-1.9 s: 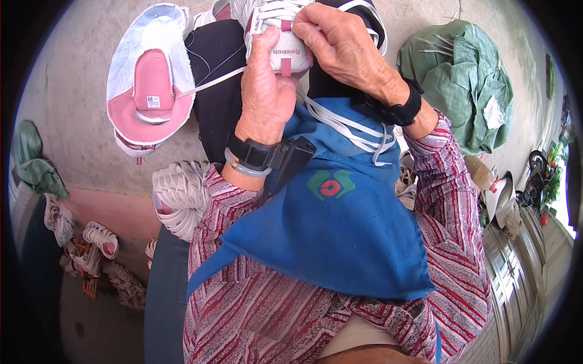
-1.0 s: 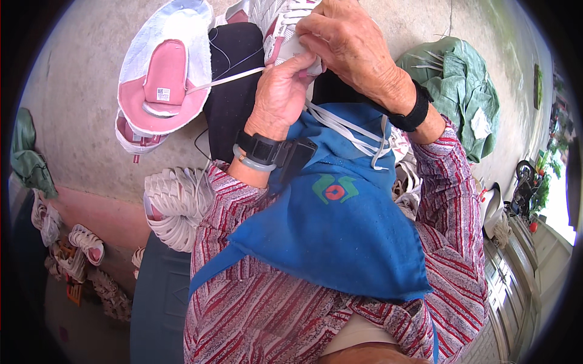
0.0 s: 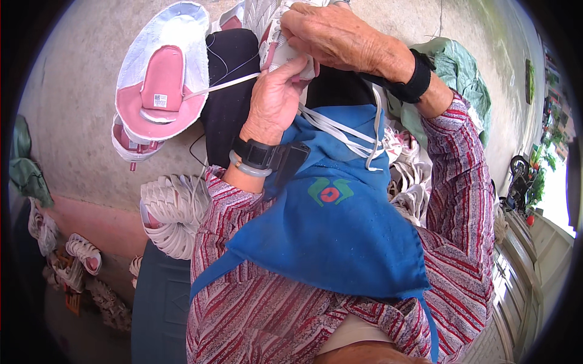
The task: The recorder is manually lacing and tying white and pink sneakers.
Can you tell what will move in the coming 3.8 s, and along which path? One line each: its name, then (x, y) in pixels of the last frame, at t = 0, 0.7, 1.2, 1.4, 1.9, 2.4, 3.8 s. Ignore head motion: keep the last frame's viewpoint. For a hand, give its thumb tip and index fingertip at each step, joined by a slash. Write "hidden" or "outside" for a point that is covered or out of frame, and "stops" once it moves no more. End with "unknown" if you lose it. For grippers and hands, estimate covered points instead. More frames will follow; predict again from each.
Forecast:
white and pink sneaker upper: (286, 42) (291, 39) (291, 39) (293, 42) (292, 40) (290, 40) (277, 28)
white shoelace: (288, 27) (289, 36) (284, 40) (284, 40) (281, 36) (285, 30) (280, 34)
left hand: (300, 57)/(294, 39) (42, 252)/(56, 272) (48, 232)/(44, 224) (50, 224)/(47, 206) (64, 163)/(73, 145) (101, 93)/(124, 73) (268, 53)/(268, 49)
right hand: (297, 46)/(304, 35) (332, 45)/(335, 31) (337, 48)/(336, 40) (322, 38)/(323, 33) (312, 40)/(312, 35) (309, 44)/(308, 36) (304, 46)/(297, 32)

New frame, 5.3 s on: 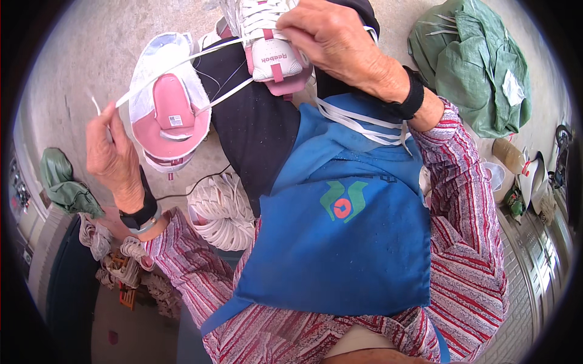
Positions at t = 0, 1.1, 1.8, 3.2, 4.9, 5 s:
white and pink sneaker upper: (271, 40) (284, 37) stops
white shoelace: (246, 38) (283, 32) (277, 32) (281, 26) stops
left hand: (119, 109)/(115, 102) (163, 97)/(168, 80) (202, 70)/(214, 67) (241, 54)/(240, 51) (268, 47)/(249, 29) (270, 50)/(249, 28)
right hand: (288, 31)/(287, 23) (484, 13)/outside (426, 44)/(408, 40) (388, 76)/(386, 71) (315, 41)/(333, 30) (316, 47)/(334, 33)

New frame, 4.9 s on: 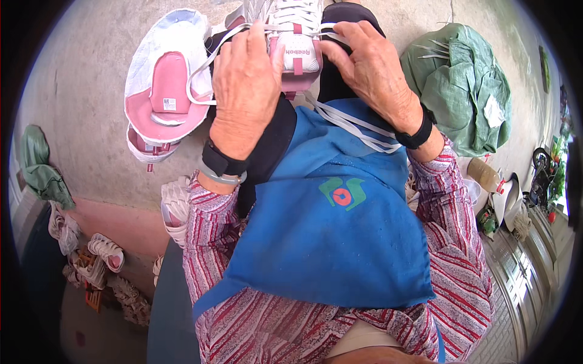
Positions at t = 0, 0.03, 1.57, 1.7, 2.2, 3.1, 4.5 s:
white and pink sneaker upper: (296, 36) (296, 37) outside (297, 3) (296, 2) (277, 23) (294, 23)
white shoelace: (295, 26) (295, 28) outside (307, 3) (288, 14) (296, 49) (299, 36)
left hand: (279, 44)/(264, 22) (280, 47)/(264, 22) (326, 14)/(322, 9) (314, 19)/(307, 15) (342, 51)/(321, 51) (372, 180)/(376, 180) (299, 58)/(314, 57)
right hand: (325, 46)/(343, 39) (324, 52)/(343, 42) (350, 17)/(346, 16) (341, 15)/(341, 21) (333, 6)/(334, 17) (332, 84)/(315, 95) (321, 32)/(324, 43)

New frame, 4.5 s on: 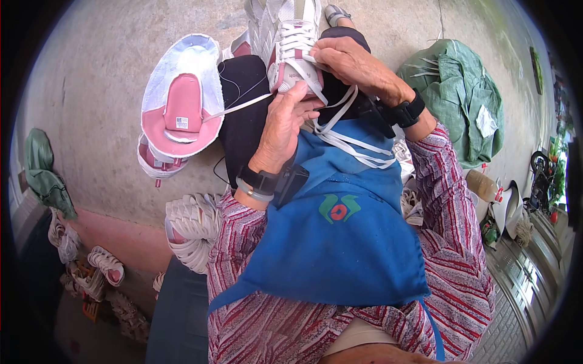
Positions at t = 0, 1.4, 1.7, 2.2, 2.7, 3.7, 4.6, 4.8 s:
white shoelace: (301, 62) (301, 70) (302, 69) (305, 75) (290, 57) (293, 59) stops
left hand: (301, 83)/(314, 82) (298, 90)/(299, 90) (297, 88)/(303, 88) (352, 125)/(358, 142) (84, 153)/(90, 158) (255, 82)/(259, 81) (277, 56)/(259, 65) (286, 72)/(267, 80)
right hand: (320, 58)/(323, 68) (314, 107)/(317, 117) (284, 150)/(282, 145) (316, 84)/(294, 89) (368, 53)/(366, 61) (383, 49)/(376, 46) (331, 70)/(331, 67) (333, 68)/(337, 67)

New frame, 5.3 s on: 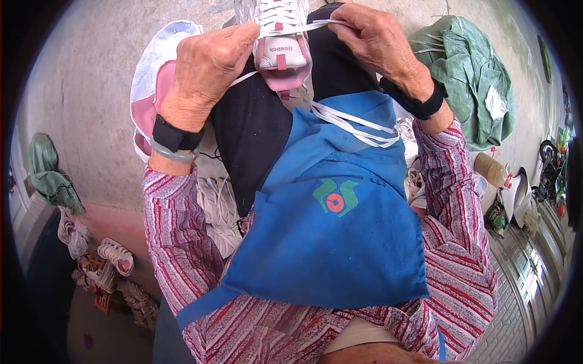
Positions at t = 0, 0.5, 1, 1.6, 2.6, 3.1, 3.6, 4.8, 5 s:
white and pink sneaker upper: (280, 36) (280, 36) (280, 36) (280, 36) (279, 33) (275, 25) (276, 21) (279, 21) (273, 18)
white shoelace: (281, 30) (282, 28) (285, 29) (294, 31) (275, 29) (273, 20) (275, 18) (279, 27) (275, 26)
left hand: (253, 40)/(252, 34) (245, 70)/(237, 61) (252, 57)/(252, 51) (265, 36)/(263, 39) (253, 43)/(242, 43) (245, 32)/(239, 34) (250, 40)/(257, 29) (288, 70)/(306, 75) (280, 52)/(303, 55)
right hand: (334, 26)/(338, 22) (353, 33)/(353, 30) (324, 51)/(324, 50) (339, 37)/(339, 37) (300, 51)/(316, 42) (305, 34)/(318, 33) (305, 33)/(309, 28) (303, 83)/(296, 86) (280, 106)/(280, 98)

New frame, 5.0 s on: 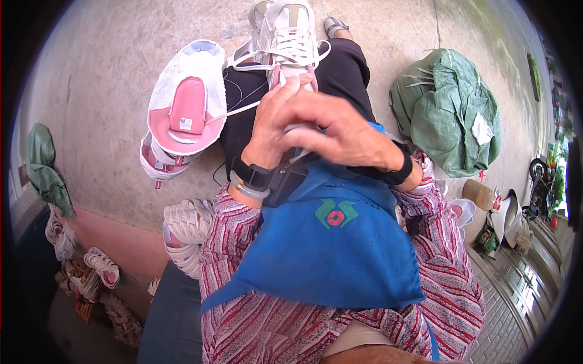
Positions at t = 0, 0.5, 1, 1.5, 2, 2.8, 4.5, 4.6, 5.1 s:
white and pink sneaker upper: (293, 47) (291, 38) (282, 47) (292, 53) (295, 43) (300, 71) stops
white shoelace: (293, 55) (290, 50) (276, 53) (297, 63) (300, 67) (306, 80) (301, 69) (299, 68) (300, 63)
left hand: (293, 79)/(313, 84) (298, 101)/(311, 108) (291, 112)/(297, 118) (326, 133)/(329, 147) (326, 133)/(334, 150) (326, 153)/(328, 172) (262, 52)/(272, 59) (252, 62)/(261, 69) (251, 53)/(254, 54)
right hand: (292, 127)/(292, 120) (303, 56)/(308, 51) (281, 22)/(280, 17) (305, 30)/(302, 28) (315, 97)/(305, 109) (328, 120)/(318, 128) (331, 76)/(333, 72) (334, 69)/(332, 65) (355, 67)/(348, 61)

